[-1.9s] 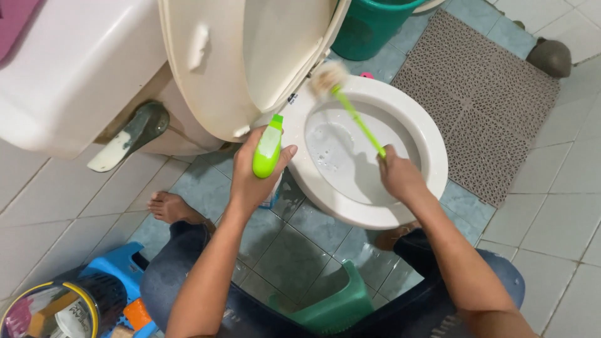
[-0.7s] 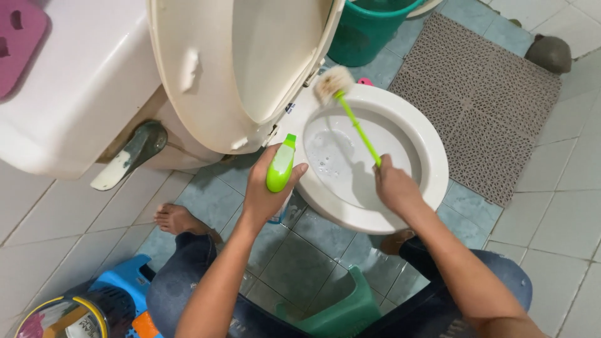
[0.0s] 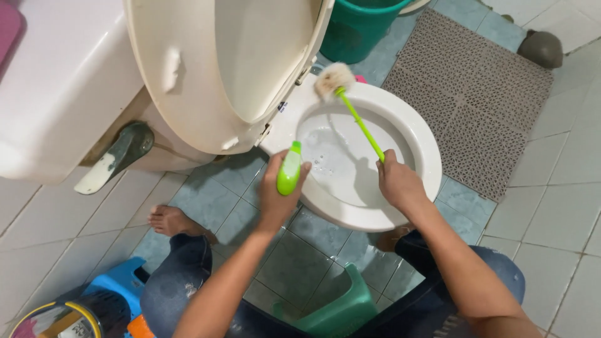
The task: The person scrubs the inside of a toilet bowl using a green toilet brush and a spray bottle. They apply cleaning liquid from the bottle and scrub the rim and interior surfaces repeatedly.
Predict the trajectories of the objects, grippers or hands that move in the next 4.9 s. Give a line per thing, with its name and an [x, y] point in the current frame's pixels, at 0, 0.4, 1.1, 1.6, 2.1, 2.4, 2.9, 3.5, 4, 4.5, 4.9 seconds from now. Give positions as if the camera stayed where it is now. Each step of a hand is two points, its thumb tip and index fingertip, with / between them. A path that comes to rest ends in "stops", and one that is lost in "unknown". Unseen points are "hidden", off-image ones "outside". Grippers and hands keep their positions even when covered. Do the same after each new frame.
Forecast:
green toilet brush: [358, 119] [349, 121] [328, 142] [351, 118] [345, 123] [374, 117] [335, 138] [354, 126] [339, 137] [362, 116] [353, 121]
spray bottle with green nozzle: [289, 176] [301, 188] [258, 175] [262, 167] stops
left hand: [310, 166]/[293, 153] [326, 176]/[313, 162] [284, 157]/[266, 142] [299, 159]/[269, 138] [298, 157]/[270, 137] [294, 158]/[267, 136] [295, 154]/[268, 134] stops
right hand: [376, 167]/[381, 166] [375, 163]/[377, 164] [353, 185]/[357, 179] [376, 162]/[379, 161] [367, 172]/[370, 169] [392, 163]/[395, 162] [360, 179]/[363, 178] [376, 173]/[381, 167] [370, 180]/[374, 177] [380, 162]/[384, 163] [375, 166]/[379, 166]

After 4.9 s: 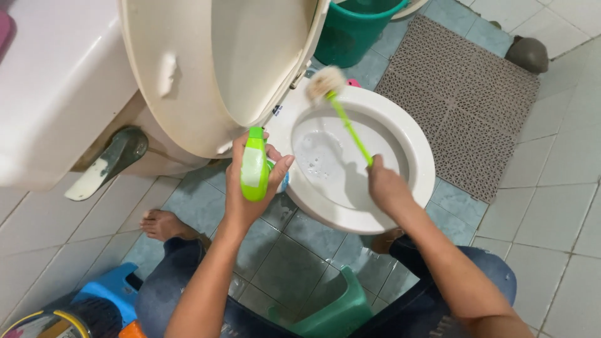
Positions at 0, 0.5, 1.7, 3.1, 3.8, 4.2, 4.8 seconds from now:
green toilet brush: [347, 125] [325, 144] [356, 125] [330, 139] [326, 144] [331, 141] [324, 138]
spray bottle with green nozzle: [258, 168] [260, 170] [257, 169] [262, 170] [267, 173] [253, 182] [263, 178]
left hand: [290, 158]/[262, 137] [293, 161]/[265, 137] [291, 160]/[265, 135] [294, 162]/[269, 138] [302, 167]/[274, 140] [267, 153]/[257, 142] [282, 157]/[268, 143]
right hand: [369, 169]/[372, 169] [354, 185]/[358, 183] [378, 165]/[383, 167] [355, 182]/[359, 178] [346, 185]/[351, 185] [346, 183]/[352, 180] [351, 182]/[355, 180]

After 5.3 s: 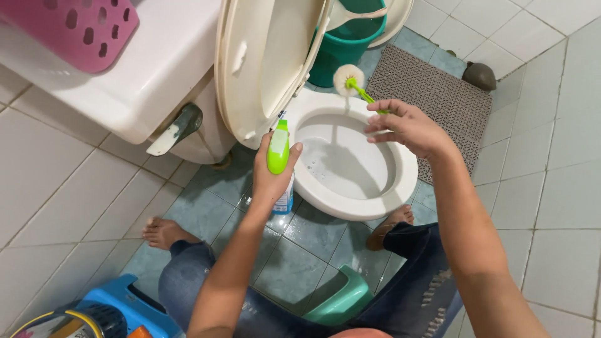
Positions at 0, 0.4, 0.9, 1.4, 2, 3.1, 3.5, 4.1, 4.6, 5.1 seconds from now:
green toilet brush: [366, 97] [367, 87] [400, 108] [383, 116] [332, 159] [325, 160] [316, 171] [307, 169] stops
spray bottle with green nozzle: [280, 164] [280, 161] [281, 160] [280, 160] [268, 160] [268, 198] [266, 186] [268, 180] stops
left hand: [300, 145]/[284, 135] [301, 144]/[283, 132] [302, 141]/[285, 131] [300, 140]/[284, 130] [290, 145]/[274, 132] [282, 183]/[270, 181] [277, 172]/[264, 166] [279, 172]/[266, 164] [278, 173]/[267, 162] [277, 169]/[267, 159]
right hand: [374, 120]/[370, 111] [377, 70]/[378, 86] [411, 86]/[401, 116] [416, 109]/[394, 121] [357, 138]/[340, 159] [342, 157]/[331, 167] [337, 167]/[325, 174] [321, 182]/[312, 182] [312, 185]/[307, 191] [317, 184]/[310, 188]

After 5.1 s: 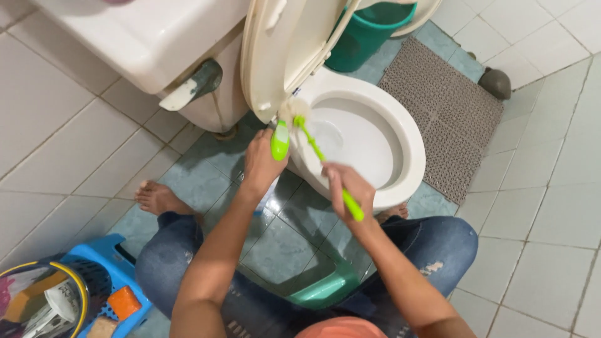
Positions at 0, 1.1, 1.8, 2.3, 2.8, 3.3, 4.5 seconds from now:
green toilet brush: [321, 157] [318, 179] [327, 165] [330, 159] [314, 179] [325, 180] [385, 172]
spray bottle with green nozzle: [275, 158] [278, 160] [276, 170] [284, 143] [285, 141] [287, 141] [293, 148]
left hand: [284, 149]/[275, 137] [291, 156]/[279, 129] [288, 161]/[272, 140] [296, 140]/[286, 118] [296, 142]/[285, 117] [296, 143]/[287, 119] [301, 151]/[294, 123]
right hand: [329, 170]/[320, 173] [320, 202]/[313, 191] [327, 188]/[319, 185] [325, 188]/[321, 188] [306, 209]/[306, 207] [323, 206]/[321, 210] [391, 146]/[391, 186]

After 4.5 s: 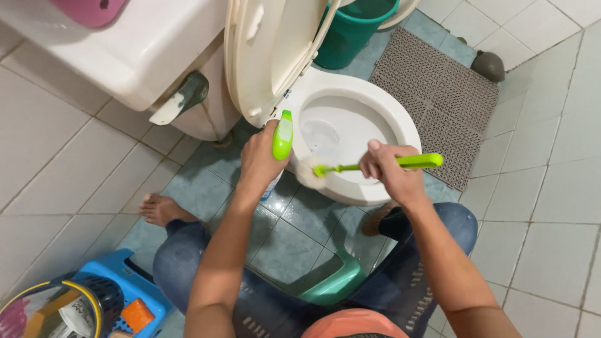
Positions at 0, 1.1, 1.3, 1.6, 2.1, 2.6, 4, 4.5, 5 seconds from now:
green toilet brush: [366, 166] [334, 157] [344, 156] [341, 150] [339, 134] [362, 116] [348, 117] [352, 115] [343, 121]
spray bottle with green nozzle: [279, 149] [287, 153] [288, 153] [286, 151] [295, 144] [293, 117] stops
left hand: [286, 152]/[277, 125] [295, 155]/[289, 128] [293, 159]/[288, 131] [295, 155]/[289, 129] [303, 144]/[297, 123] [305, 101]/[296, 87] [312, 104]/[296, 82] stops
right hand: [370, 140]/[374, 180] [340, 144]/[335, 164] [347, 145]/[342, 159] [341, 142]/[342, 156] [351, 124]/[336, 131] [381, 107]/[362, 123] [361, 108]/[344, 114] [375, 105]/[355, 120] [359, 109]/[343, 130]

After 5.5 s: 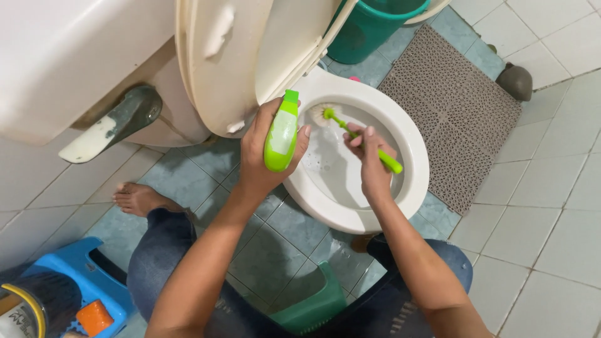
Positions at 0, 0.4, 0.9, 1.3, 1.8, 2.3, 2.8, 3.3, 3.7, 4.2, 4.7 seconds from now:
green toilet brush: [355, 135] [343, 144] [360, 134] [354, 141] [330, 168] [364, 145] [373, 135] [366, 141] [367, 135] [358, 146] [342, 150]
spray bottle with green nozzle: [281, 138] [282, 137] [297, 124] stops
left hand: [305, 128]/[289, 101] [308, 128]/[291, 100] [330, 137]/[319, 95] [323, 129]/[314, 95] stops
right hand: [373, 125]/[350, 138] [359, 128]/[339, 151] [371, 126]/[350, 136] [374, 128]/[353, 149] [323, 156]/[323, 177] [388, 128]/[367, 148] [406, 127]/[385, 137] [385, 122]/[367, 139] [403, 124]/[379, 139] [383, 127]/[356, 152] [356, 134]/[342, 156]

